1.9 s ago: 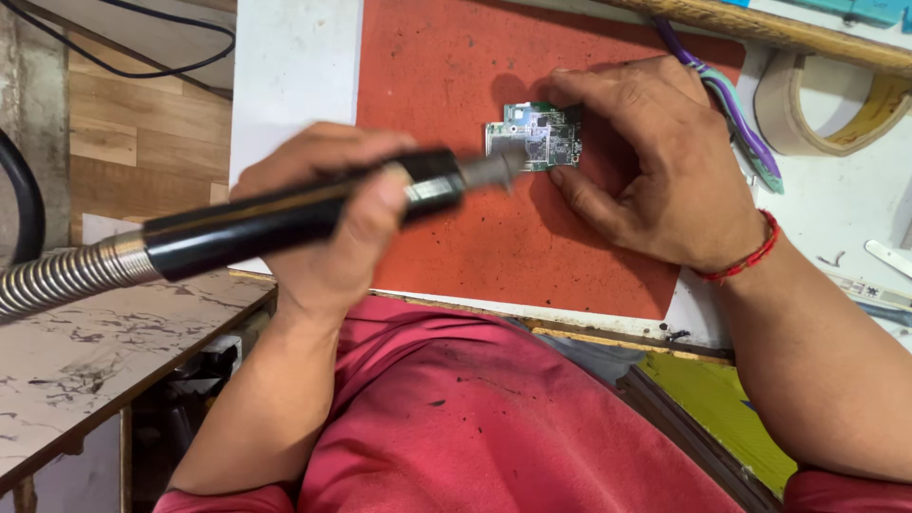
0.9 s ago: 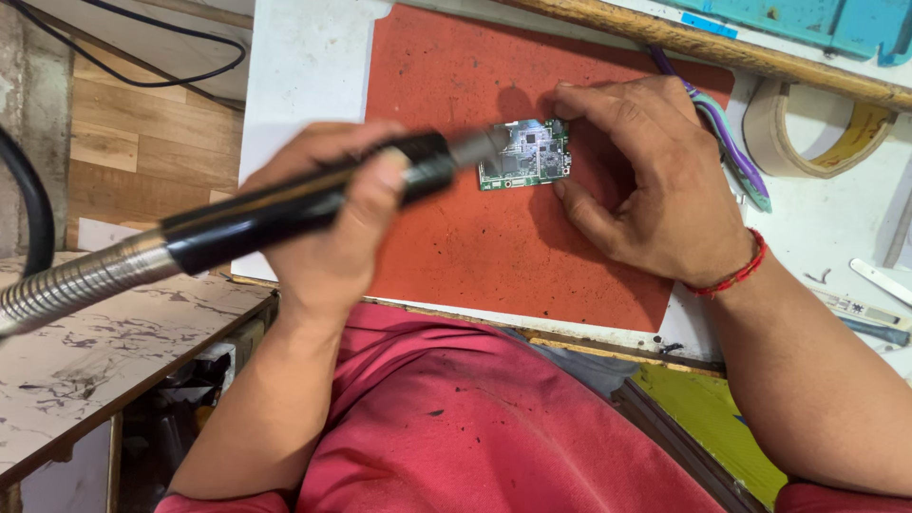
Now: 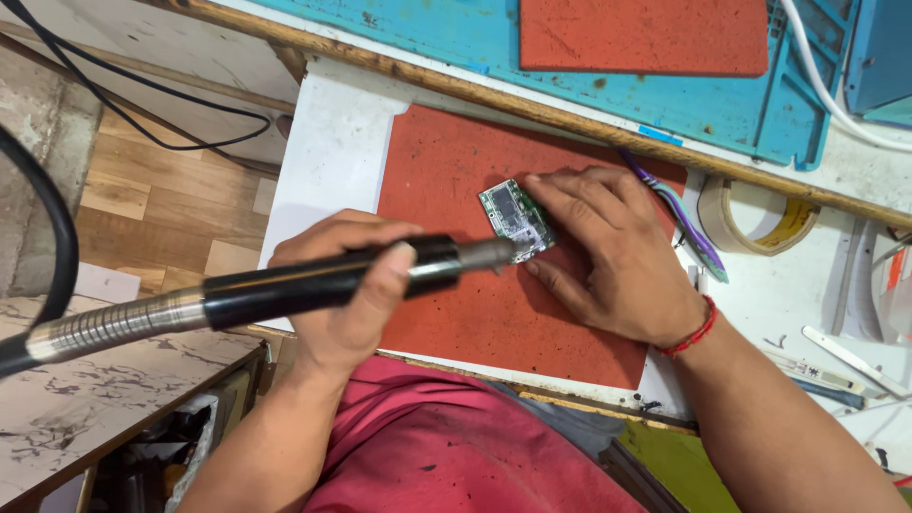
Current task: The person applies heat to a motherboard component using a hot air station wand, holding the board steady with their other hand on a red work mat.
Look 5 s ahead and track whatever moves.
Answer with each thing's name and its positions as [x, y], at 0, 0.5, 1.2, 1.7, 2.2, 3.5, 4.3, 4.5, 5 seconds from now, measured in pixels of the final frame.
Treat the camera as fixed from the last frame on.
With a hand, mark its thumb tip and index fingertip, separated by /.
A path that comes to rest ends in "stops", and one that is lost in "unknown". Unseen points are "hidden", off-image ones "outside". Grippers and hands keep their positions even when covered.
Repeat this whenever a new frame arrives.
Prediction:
black hot air wand: [328, 284] [317, 286] [334, 283] [332, 283] [337, 277] [330, 267] [330, 264] [315, 256] [351, 281]
small green circuit board: [516, 219] [521, 223] [514, 216] [517, 218] [519, 219] [548, 206] [540, 213] stops
left hand: [398, 245]/[394, 226] [391, 245]/[388, 225] [402, 248]/[398, 226] [402, 251]/[401, 232] [402, 245]/[401, 226] [405, 239]/[401, 221] [399, 232]/[395, 217] [389, 226]/[383, 212] [416, 250]/[408, 228]
right hand: [536, 267]/[537, 174] [543, 267]/[538, 176] [541, 265]/[537, 177] [544, 263]/[540, 177] [549, 265]/[540, 176] [574, 238]/[561, 158] [563, 241]/[562, 154] stops

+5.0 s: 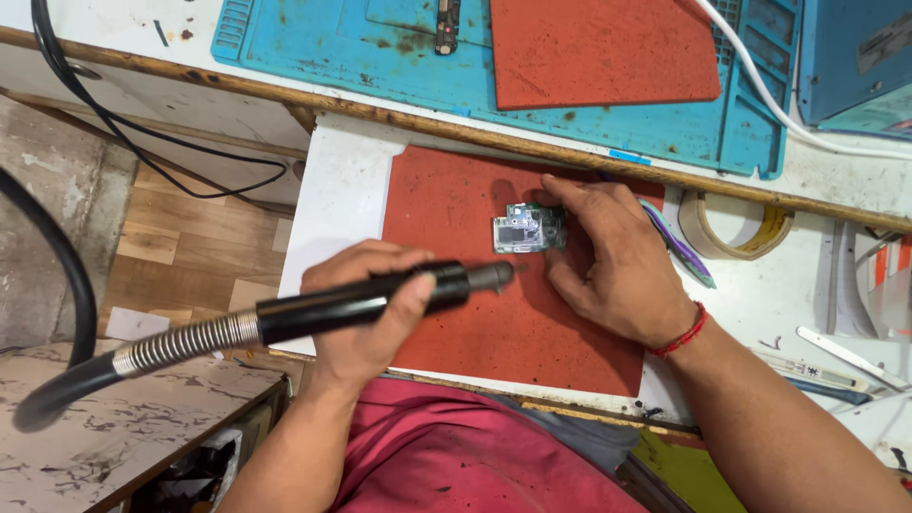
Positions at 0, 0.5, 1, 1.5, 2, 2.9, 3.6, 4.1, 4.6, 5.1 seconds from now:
black hot air wand: [359, 302] [346, 299] [351, 307] [344, 309] [357, 297] [328, 269] [329, 269] [330, 280] [332, 287] [320, 280]
small green circuit board: [530, 229] [513, 254] [509, 250] [509, 252] [515, 250] [509, 237] stops
left hand: [417, 271]/[409, 252] [404, 266]/[401, 252] [412, 278]/[408, 260] [407, 275]/[403, 255] [412, 267]/[408, 245] [402, 245]/[400, 231] [401, 241]/[401, 234] [401, 249]/[399, 240] [400, 259]/[400, 245] [386, 251]/[386, 238]
right hand: [556, 257]/[549, 179] [535, 301]/[521, 205] [538, 291]/[520, 202] [543, 292]/[524, 202] [550, 285]/[527, 202] [543, 272]/[525, 192] [543, 273]/[524, 194] [543, 276]/[526, 195] [535, 278]/[525, 193] [524, 287]/[536, 191]

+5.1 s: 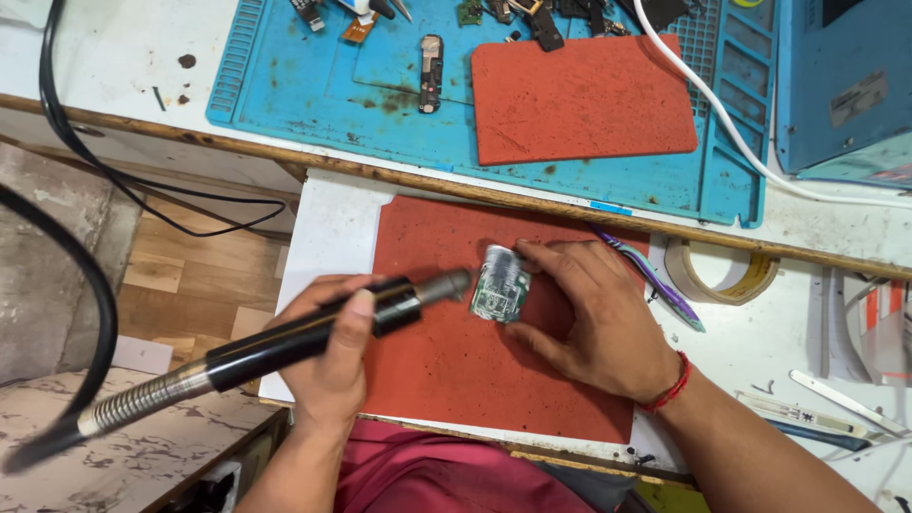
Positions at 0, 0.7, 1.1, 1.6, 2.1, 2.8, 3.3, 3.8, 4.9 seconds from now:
black hot air wand: [311, 336] [324, 338] [325, 344] [333, 348] [339, 344] [322, 349] [330, 354] [325, 358] [330, 353]
small green circuit board: [500, 284] [506, 294] [498, 299] [497, 298] [492, 297] [490, 302] [508, 280] [507, 284] [505, 289]
left hand: [375, 306]/[377, 289] [384, 315]/[386, 297] [375, 312]/[380, 296] [387, 315]/[389, 299] [397, 319]/[395, 299] [376, 316]/[380, 295] [390, 322]/[389, 300] [399, 328]/[394, 300] [388, 319]/[388, 300]
right hand: [514, 334]/[522, 241] [530, 324]/[509, 250] [536, 323]/[514, 248] [532, 313]/[515, 241] [528, 310]/[521, 236] [528, 313]/[516, 243] [524, 316]/[525, 241] [533, 316]/[522, 243] [534, 315]/[522, 241]

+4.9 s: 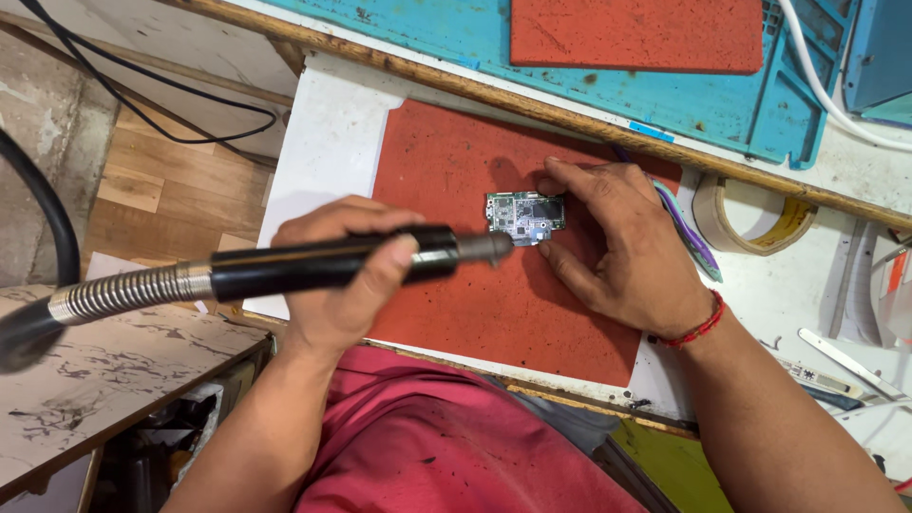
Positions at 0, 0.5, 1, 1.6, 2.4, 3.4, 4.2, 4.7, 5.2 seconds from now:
black hot air wand: [331, 265] [325, 267] [329, 273] [308, 248] [331, 267] [339, 273] [317, 248] [311, 243] [306, 245]
small green circuit board: [524, 217] [524, 212] [524, 214] [522, 213] [518, 230] [510, 229] [514, 224] [516, 215] [517, 208]
left hand: [398, 233]/[396, 216] [389, 233]/[391, 212] [398, 242]/[395, 217] [390, 221]/[384, 205] [398, 236]/[397, 215] [410, 245]/[405, 221] [396, 230]/[392, 208] [393, 224]/[389, 202] [386, 219]/[386, 203]
right hand: [551, 248]/[552, 162] [551, 247]/[552, 158] [549, 246]/[550, 159] [538, 254]/[553, 158] [535, 277]/[535, 172] [532, 276]/[533, 171] [532, 272]/[533, 170] [543, 260]/[538, 164] [543, 255]/[543, 157]

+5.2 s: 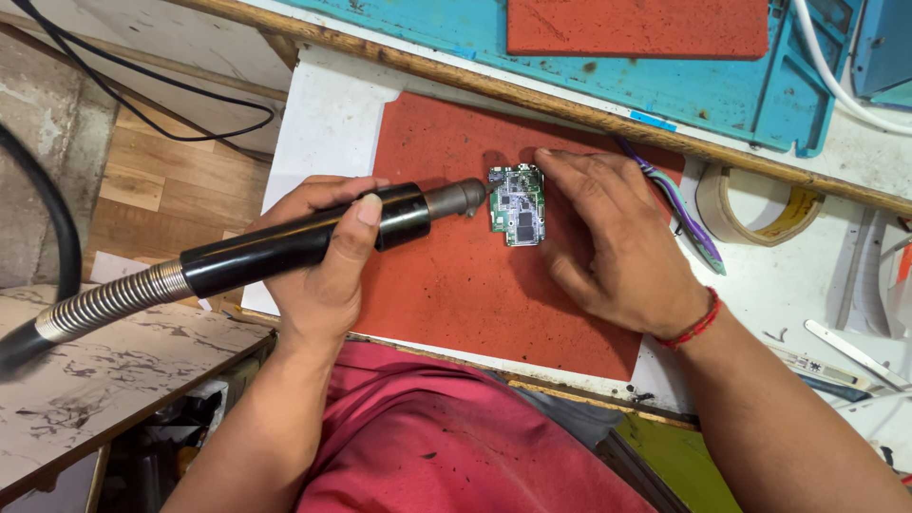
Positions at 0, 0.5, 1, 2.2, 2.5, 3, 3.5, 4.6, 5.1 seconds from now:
black hot air wand: [304, 242] [315, 247] [309, 246] [303, 246] [322, 264] [324, 265] [327, 262] [309, 241] [319, 242]
left hand: [383, 216]/[383, 199] [387, 224]/[390, 209] [381, 219]/[384, 205] [379, 217]/[380, 203] [390, 226]/[387, 206] [394, 228]/[390, 207] [395, 230]/[394, 211] [388, 211]/[384, 194] [395, 215]/[391, 199]
right hand: [543, 251]/[542, 152] [519, 267]/[531, 160] [559, 233]/[553, 153] [547, 230]/[561, 143] [547, 233]/[561, 147] [537, 239]/[560, 149] [527, 250]/[554, 155] [535, 261]/[526, 153] [527, 258]/[534, 146]

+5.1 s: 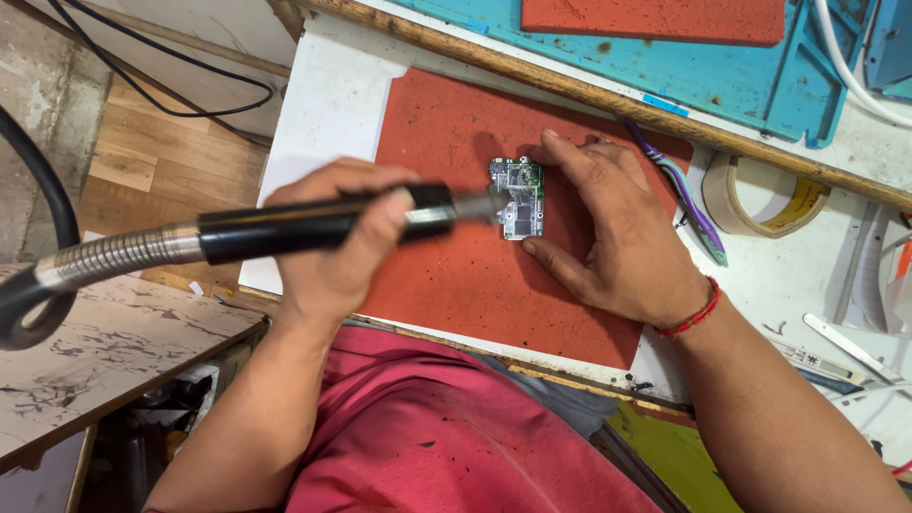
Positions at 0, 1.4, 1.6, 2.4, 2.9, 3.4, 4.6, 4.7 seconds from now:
black hot air wand: [323, 225] [313, 215] [319, 225] [320, 236] [315, 245] [310, 235] [318, 235] [313, 230]
small green circuit board: [517, 198] [518, 193] [522, 187] [528, 191] [531, 196] [536, 190] [517, 209] [516, 207]
left hand: [403, 200]/[398, 183] [397, 195]/[399, 182] [400, 205]/[401, 191] [392, 204]/[394, 191] [381, 207]/[383, 197] [386, 204]/[382, 189] [394, 208]/[386, 187] [390, 202]/[386, 182]
right hand: [534, 249]/[547, 133] [538, 245]/[547, 138] [538, 240]/[557, 129] [531, 240]/[577, 120] [542, 224]/[549, 142] [550, 222]/[548, 152] [542, 235]/[553, 145] [538, 236]/[556, 144]

